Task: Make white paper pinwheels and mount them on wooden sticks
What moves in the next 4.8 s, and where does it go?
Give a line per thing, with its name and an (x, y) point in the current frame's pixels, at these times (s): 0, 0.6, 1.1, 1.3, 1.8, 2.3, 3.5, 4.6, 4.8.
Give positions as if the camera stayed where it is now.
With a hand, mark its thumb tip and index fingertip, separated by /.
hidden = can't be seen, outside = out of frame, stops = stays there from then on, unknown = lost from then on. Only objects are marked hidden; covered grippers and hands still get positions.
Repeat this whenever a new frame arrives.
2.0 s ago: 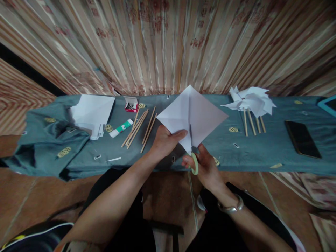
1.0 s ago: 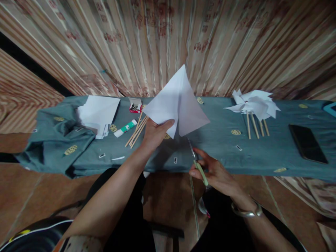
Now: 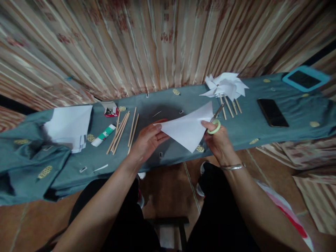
creased white paper square: (190, 127) (168, 111) (162, 108) (157, 106) (156, 108) (149, 101) (157, 105) stops
scissors with pale green handles: (214, 120) (199, 127) (181, 146) (179, 151) (176, 147) (172, 150) (176, 146) stops
left hand: (164, 126)/(167, 123) (158, 113)/(155, 111) (152, 108)/(149, 106) (148, 107)/(143, 101) (145, 106)/(142, 102) (136, 106)/(134, 98) (144, 110)/(143, 103) stops
right hand: (199, 122)/(203, 121) (194, 131)/(188, 129) (174, 159)/(173, 154) (176, 163)/(173, 160) (175, 160)/(168, 158) (166, 159)/(168, 161) (168, 155)/(168, 153) stops

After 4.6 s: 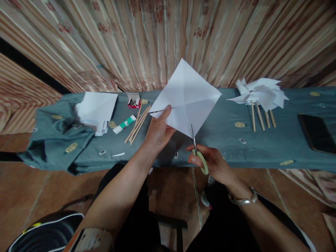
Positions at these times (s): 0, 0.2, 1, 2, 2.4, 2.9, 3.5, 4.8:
creased white paper square: (184, 103) (184, 103) (181, 102) (188, 109) (188, 109) (191, 112) stops
left hand: (171, 105)/(169, 98) (170, 106)/(170, 99) (168, 104)/(167, 100) (174, 111)/(174, 108) (174, 111)/(175, 110) (178, 113)/(177, 112) stops

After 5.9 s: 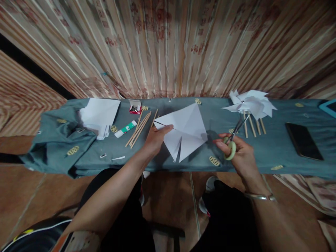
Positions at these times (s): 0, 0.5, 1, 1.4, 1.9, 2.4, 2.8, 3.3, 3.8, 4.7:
creased white paper square: (183, 132) (191, 143) (191, 129) (172, 114) (175, 116) (179, 119) stops
scissors with pale green handles: (232, 137) (220, 141) (214, 134) (198, 150) (193, 157) (194, 158) (194, 158) (192, 157) stops
left hand: (174, 126)/(172, 125) (180, 129)/(184, 134) (195, 137)/(191, 131) (175, 123)/(168, 113) (180, 125)/(172, 113) (182, 128)/(176, 116) (183, 129)/(178, 118) (183, 129)/(177, 117) (181, 129)/(176, 119) (181, 130)/(175, 119)
right hand: (214, 143)/(217, 139) (205, 145)/(206, 139) (198, 135)/(203, 133) (189, 155)/(188, 152) (185, 166)/(186, 165) (186, 167)/(186, 165) (186, 167)/(186, 165) (185, 166)/(186, 166) (184, 169)/(187, 166) (184, 169)/(187, 164)

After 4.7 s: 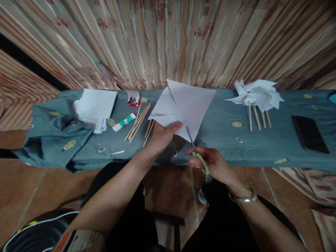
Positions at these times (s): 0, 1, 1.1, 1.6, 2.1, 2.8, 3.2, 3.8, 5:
creased white paper square: (181, 112) (183, 113) (183, 113) (185, 115) (185, 116) (186, 117) (187, 119) (185, 119) (195, 139)
scissors with pale green handles: (194, 149) (194, 148) (194, 149) (195, 148) (195, 148) (195, 147) (196, 147) (195, 147) (230, 126)
left hand: (183, 122)/(175, 111) (184, 125)/(178, 115) (184, 126)/(178, 115) (185, 127)/(178, 115) (185, 129)/(179, 118) (187, 130)/(180, 121) (188, 131)/(183, 124) (187, 132)/(182, 127) (191, 148)/(191, 143)
right hand: (186, 163)/(188, 157) (185, 161)/(187, 156) (185, 160)/(187, 156) (186, 159)/(187, 156) (186, 158)/(187, 156) (186, 158)/(187, 155) (187, 159)/(187, 156) (185, 157)/(188, 158) (215, 133)/(217, 128)

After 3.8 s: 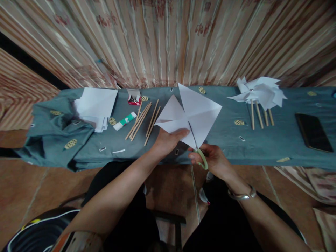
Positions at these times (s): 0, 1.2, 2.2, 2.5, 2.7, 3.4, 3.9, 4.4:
creased white paper square: (187, 117) (196, 138) (193, 121) (178, 108) (177, 106) (181, 109) stops
scissors with pale green handles: (197, 146) (232, 124) (223, 124) (211, 140) (200, 148) (197, 149) stops
left hand: (189, 130)/(183, 126) (192, 147)/(192, 142) (188, 117)/(188, 116) (170, 106)/(172, 104) (169, 106)/(171, 104) (171, 110)/(175, 105) (171, 110)/(174, 105) (170, 109)/(172, 104)
right hand: (187, 156)/(189, 156) (217, 131)/(219, 126) (207, 126)/(209, 125) (207, 142)/(197, 142) (197, 156)/(191, 155) (194, 155)/(187, 157) (192, 158)/(187, 156) (190, 160)/(188, 157)

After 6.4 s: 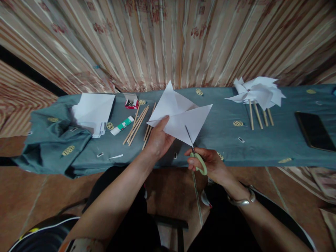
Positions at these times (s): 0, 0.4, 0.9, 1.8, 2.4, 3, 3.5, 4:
creased white paper square: (178, 115) (182, 118) (184, 118) (185, 120) (184, 120) (169, 116) (185, 134) (182, 134)
scissors with pale green handles: (193, 149) (195, 148) (195, 148) (195, 148) (195, 148) (214, 139) (223, 130) (221, 132)
left hand: (169, 116)/(172, 112) (173, 118)/(177, 116) (173, 120)/(178, 119) (176, 120)/(180, 121) (175, 120)/(179, 121) (161, 116)/(162, 114) (183, 136)/(181, 131) (166, 139)/(170, 130)
right hand: (184, 160)/(184, 158) (185, 159)/(185, 156) (185, 157)/(186, 157) (184, 157)/(189, 160) (184, 157)/(189, 160) (215, 145)/(218, 136) (226, 138)/(231, 131) (223, 138)/(230, 134)

